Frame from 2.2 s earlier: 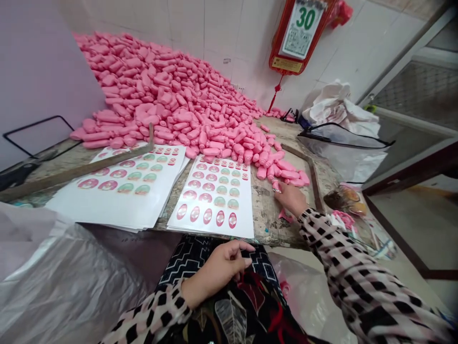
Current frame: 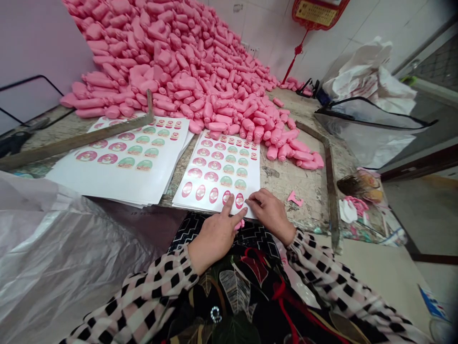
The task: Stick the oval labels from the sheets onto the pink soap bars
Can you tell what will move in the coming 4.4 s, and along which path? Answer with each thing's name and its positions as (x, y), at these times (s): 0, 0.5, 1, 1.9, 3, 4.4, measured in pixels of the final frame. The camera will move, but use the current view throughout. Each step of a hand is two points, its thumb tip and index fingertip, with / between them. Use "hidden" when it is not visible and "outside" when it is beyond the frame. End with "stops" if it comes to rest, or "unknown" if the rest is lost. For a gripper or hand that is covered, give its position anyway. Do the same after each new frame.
pink soap bar: (240, 224) (240, 225) (238, 226) (239, 227) (218, 217) (220, 219)
pink oval label: (240, 201) (240, 201) (240, 201) (239, 201) (226, 212) (224, 218)
left hand: (234, 228)/(246, 210) (236, 228)/(247, 210) (235, 231)/(246, 209) (238, 227)/(248, 204) (213, 193)/(229, 198) (216, 196)/(233, 199)
right hand: (249, 202)/(249, 203) (248, 198)/(249, 201) (247, 199)/(249, 203) (244, 198)/(249, 202) (234, 211)/(240, 211) (227, 218)/(235, 220)

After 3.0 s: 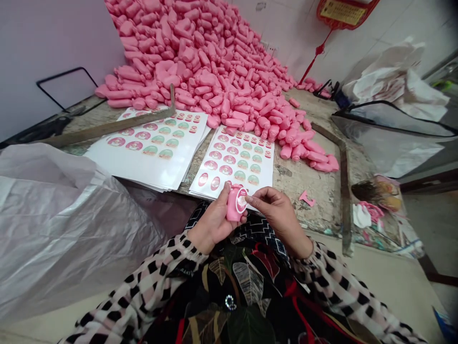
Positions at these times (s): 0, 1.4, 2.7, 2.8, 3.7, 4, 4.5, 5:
pink soap bar: (235, 204) (237, 206) (243, 213) (243, 213) (256, 222) (281, 212) hidden hidden
pink oval label: (241, 201) (238, 207) (242, 216) (242, 215) (255, 225) (281, 215) hidden hidden
left hand: (229, 183)/(243, 189) (233, 185)/(247, 191) (249, 196)/(248, 198) (247, 195)/(247, 199) (269, 245)/(255, 195) (271, 247)/(259, 198) (269, 236)/(269, 210) (268, 232)/(269, 214)
right hand: (250, 200)/(254, 202) (241, 208)/(248, 210) (252, 197)/(251, 206) (253, 197)/(250, 208) (257, 215)/(254, 213) (282, 215)/(279, 204) (304, 265)/(302, 253) unknown

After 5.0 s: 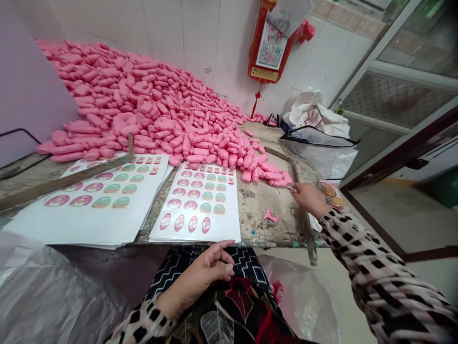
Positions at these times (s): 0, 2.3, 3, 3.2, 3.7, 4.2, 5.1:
pink soap bar: hidden hidden hidden hidden hidden (285, 197) (180, 248)
long hooked metal bar: hidden (304, 196) (295, 235) (298, 232) (294, 198) (287, 196) (287, 196)
left hand: (232, 265)/(235, 244) (238, 279)/(243, 257) (236, 282)/(242, 260) (236, 281)/(242, 260) (234, 279)/(239, 259) (232, 274)/(237, 254) (194, 247)/(190, 245)

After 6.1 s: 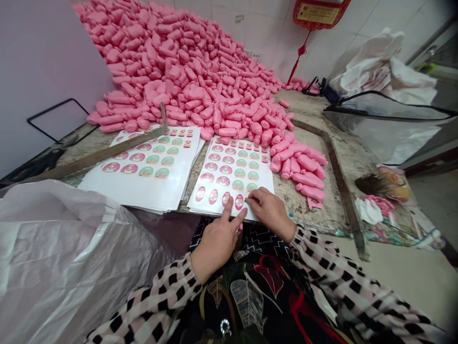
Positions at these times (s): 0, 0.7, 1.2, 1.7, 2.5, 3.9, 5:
pink soap bar: (239, 227) (242, 228) (242, 228) (241, 228) (219, 218) (219, 221) (225, 224)
pink oval label: (239, 202) (239, 202) (239, 202) (243, 194) (221, 220) (220, 226) (226, 227)
small thin metal blade: (245, 199) hidden hidden hidden hidden (230, 216) hidden
left hand: (237, 229)/(246, 210) (239, 228)/(248, 208) (238, 229)/(248, 207) (236, 231)/(248, 209) (209, 195)/(228, 196) (213, 199)/(230, 199) (215, 200)/(227, 203)
right hand: (249, 200)/(250, 201) (247, 195)/(248, 197) (245, 197)/(248, 200) (248, 192)/(254, 195) (228, 215)/(234, 216) (229, 219)/(237, 217) (229, 213)/(231, 219)

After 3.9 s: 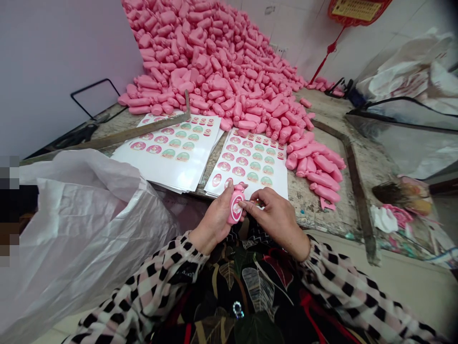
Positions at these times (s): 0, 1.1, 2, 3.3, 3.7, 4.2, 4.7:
pink soap bar: (328, 194) (328, 194) (328, 194) (255, 216) (229, 200) (240, 213) (241, 214)
small thin metal blade: (247, 202) hidden hidden hidden (252, 186) (248, 184) (248, 185)
left hand: (234, 183)/(248, 186) (235, 183)/(244, 190) (287, 235)/(287, 220) (272, 205)/(272, 199) (242, 205)/(239, 199) (236, 215)/(246, 198) (238, 214)/(247, 198)
right hand: (246, 203)/(252, 204) (247, 197)/(247, 204) (328, 265)/(332, 255) (273, 226)/(265, 223) (255, 185)/(253, 186) (251, 184)/(252, 185) (251, 186)/(251, 186)

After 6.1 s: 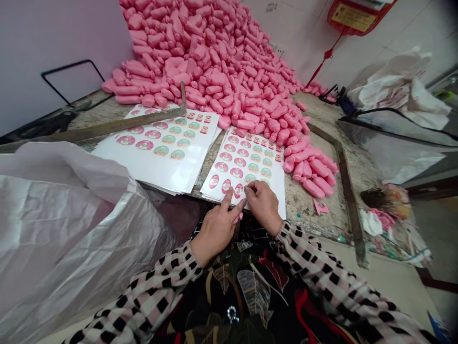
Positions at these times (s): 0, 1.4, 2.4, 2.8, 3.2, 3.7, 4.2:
pink soap bar: (238, 217) (239, 217) (217, 207) (219, 208) (220, 209) (225, 213) (233, 207)
pink oval label: (238, 191) (244, 183) (220, 207) (222, 207) (223, 213) (227, 213) (234, 207)
small thin metal blade: hidden hidden hidden hidden (232, 209) (237, 210) (265, 204)
left hand: (235, 218)/(245, 200) (233, 219)/(246, 201) (215, 184)/(231, 190) (216, 184)/(232, 190) (214, 187)/(233, 189) (238, 224)/(235, 207) (248, 215)/(241, 206)
right hand: (248, 187)/(247, 190) (248, 183)/(255, 188) (226, 207)/(232, 208) (227, 207)/(231, 208) (228, 212)/(233, 214) (236, 216)/(241, 219) (269, 206)/(272, 210)

